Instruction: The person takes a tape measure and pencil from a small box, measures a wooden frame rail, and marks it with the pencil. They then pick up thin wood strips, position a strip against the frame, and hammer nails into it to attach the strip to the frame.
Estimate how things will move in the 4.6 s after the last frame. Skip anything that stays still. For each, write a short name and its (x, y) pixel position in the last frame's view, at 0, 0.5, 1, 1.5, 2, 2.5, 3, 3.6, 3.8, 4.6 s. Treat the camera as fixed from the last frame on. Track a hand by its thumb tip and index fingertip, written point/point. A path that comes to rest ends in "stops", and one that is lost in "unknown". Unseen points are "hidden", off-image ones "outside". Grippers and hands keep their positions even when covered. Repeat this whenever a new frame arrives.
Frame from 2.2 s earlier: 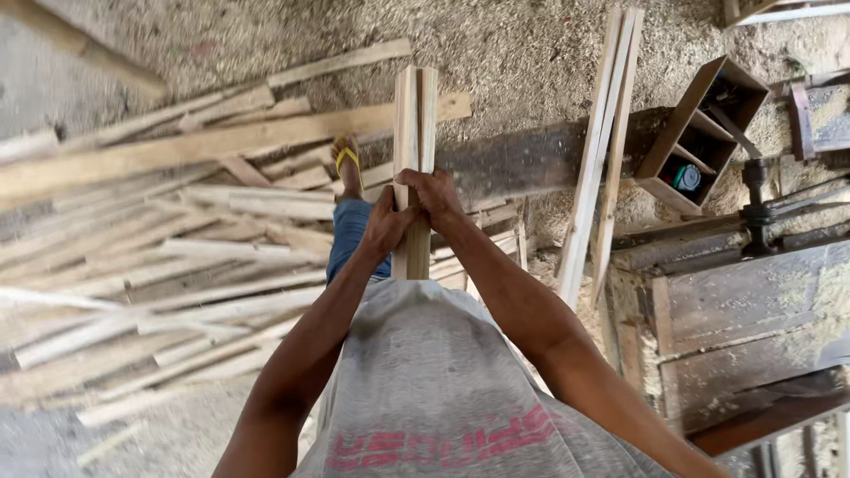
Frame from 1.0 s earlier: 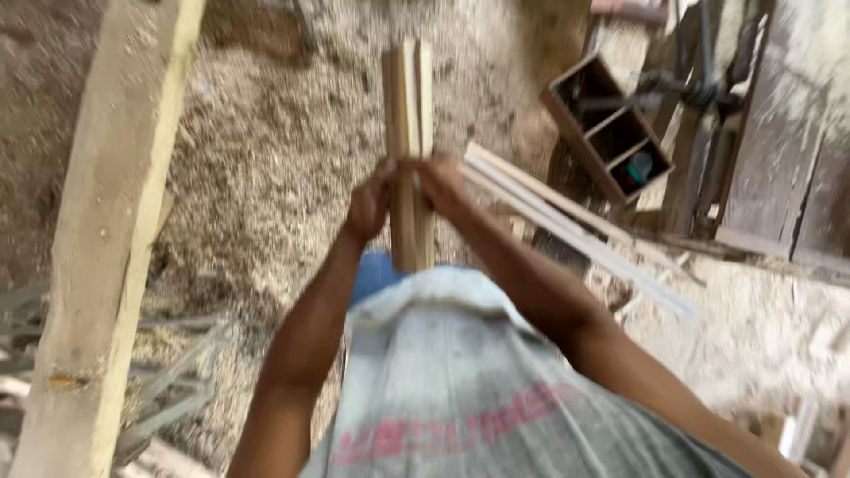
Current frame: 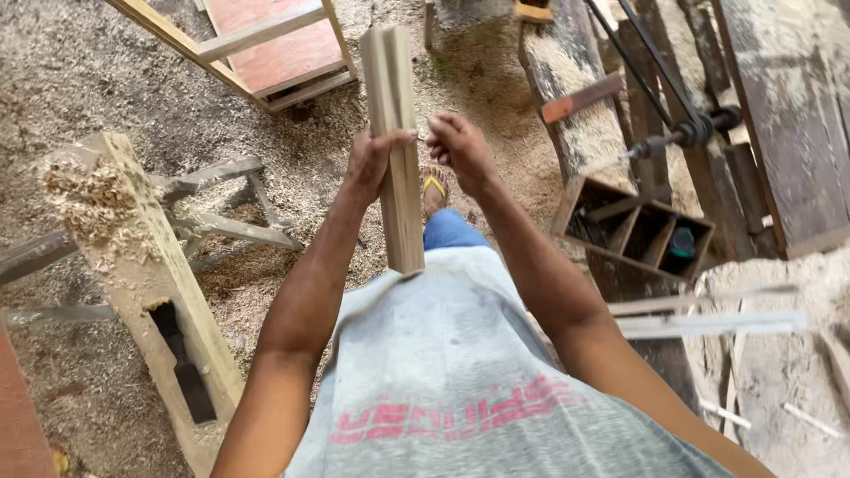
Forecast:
bundle of short wood strips: (394, 153) outside outside outside outside outside outside outside outside (26, 98)
left hand: (409, 136)/(406, 135) outside outside outside outside outside outside outside outside (14, 75)/(16, 81)
right hand: (433, 128)/(427, 129) outside outside outside outside outside outside outside outside outside

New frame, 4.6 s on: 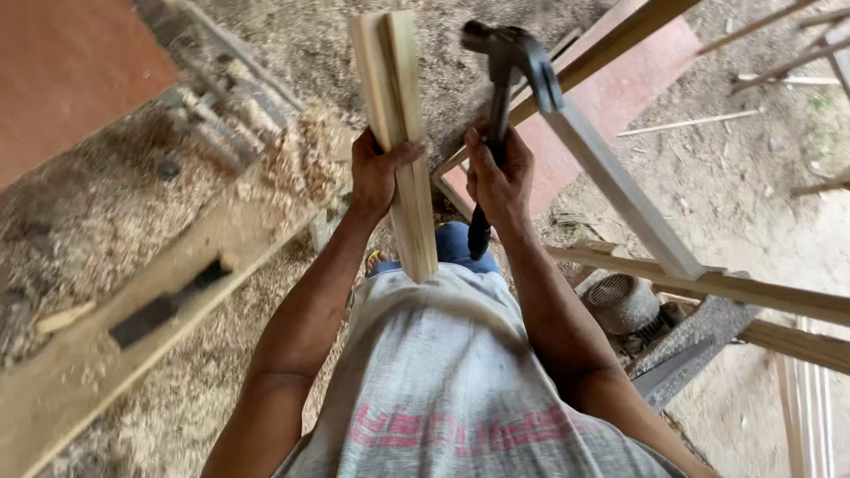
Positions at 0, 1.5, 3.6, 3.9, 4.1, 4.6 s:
bundle of short wood strips: (400, 149) outside outside outside outside outside
black claw hammer: (498, 122) outside hidden outside outside outside
left hand: (416, 145)/(410, 132) outside outside outside outside outside
right hand: (475, 135)/(474, 137) outside unknown

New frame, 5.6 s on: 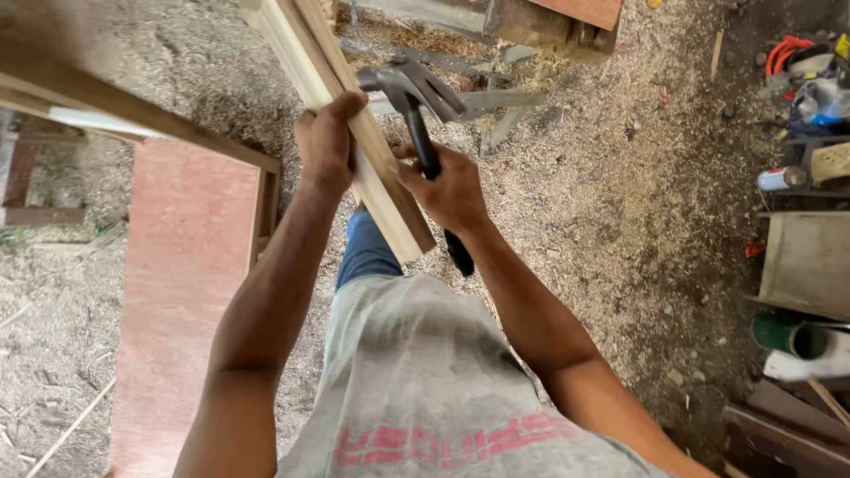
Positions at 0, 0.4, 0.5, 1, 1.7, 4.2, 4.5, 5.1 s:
bundle of short wood strips: (348, 126) outside outside outside outside stops
black claw hammer: (426, 153) (363, 7) (363, 3) outside (203, 87) hidden hidden outside
left hand: (357, 96)/(349, 99) outside outside outside (163, 112)/(142, 93) unknown
right hand: (392, 168)/(401, 160) (338, 6)/(350, 19) outside/(352, 16) outside/(361, 8) (194, 122)/(214, 121) unknown

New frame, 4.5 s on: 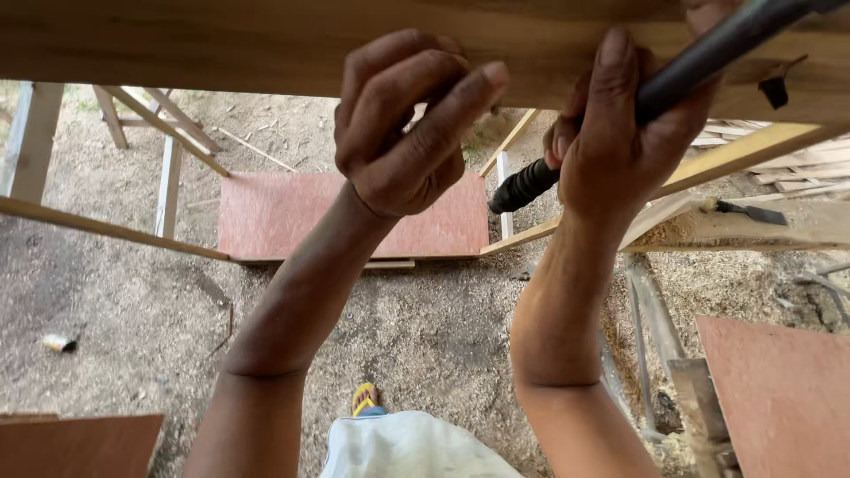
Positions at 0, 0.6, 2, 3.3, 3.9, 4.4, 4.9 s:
black claw hammer: (677, 80) (754, 298) outside outside outside outside outside
metal nail: hidden (551, 246) outside outside outside outside outside
left hand: (497, 96)/(499, 69) (549, 285)/(568, 299) outside outside outside outside outside
right hand: (621, 46)/(679, 7) (657, 241)/(704, 204) outside/(624, 460) outside outside outside outside

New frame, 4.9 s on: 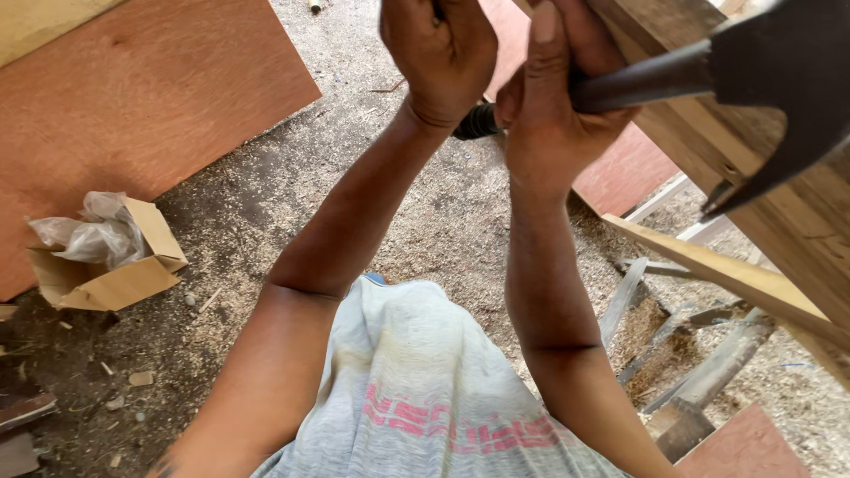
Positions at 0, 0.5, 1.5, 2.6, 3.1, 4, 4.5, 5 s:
black claw hammer: (651, 82) (679, 61) (787, 1) outside outside outside outside outside
metal nail: (437, 20) outside outside hidden hidden hidden hidden outside
right hand: (547, 23)/outside outside outside outside outside outside outside outside

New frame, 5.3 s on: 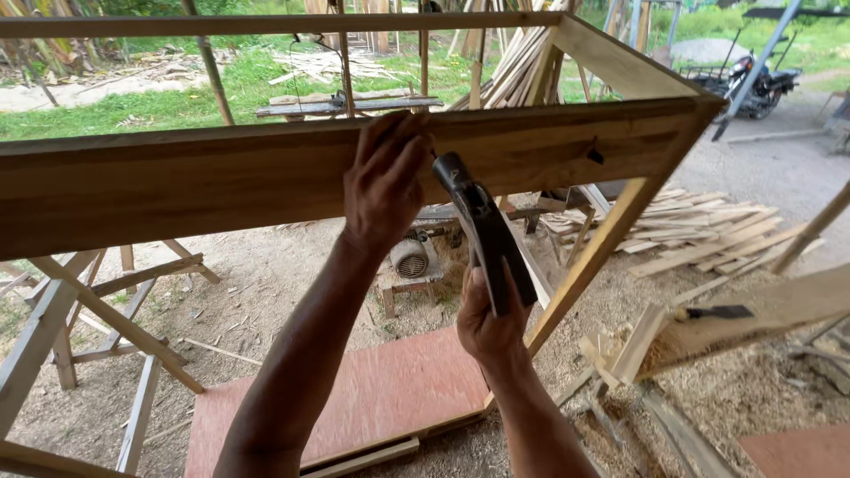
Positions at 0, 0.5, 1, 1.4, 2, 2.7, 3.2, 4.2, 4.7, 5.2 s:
black claw hammer: (485, 259) (490, 282) (505, 263) (507, 205) (458, 145) (523, 149) (480, 186) (485, 183) (474, 185) (489, 259)
metal nail: (433, 154) (430, 147) hidden hidden hidden (447, 122) (422, 138) (430, 136) (428, 141) (426, 125)
left hand: (416, 141)/(430, 136) (416, 131)/(428, 131) (419, 129)/(427, 116) (404, 135)/(407, 78) (439, 172)/(406, 73) (397, 132)/(419, 83) (433, 145)/(427, 116) (436, 144)/(423, 116) (420, 132)/(419, 123) (411, 108)/(418, 110)
right hand: (484, 282)/(471, 288) (490, 292)/(472, 289) (506, 282)/(479, 280) (451, 207)/(460, 196) (409, 163)/(397, 147) (464, 133)/(467, 127) (436, 160)/(443, 148) (443, 164)/(448, 153) (430, 160)/(436, 152) (475, 268)/(454, 255)

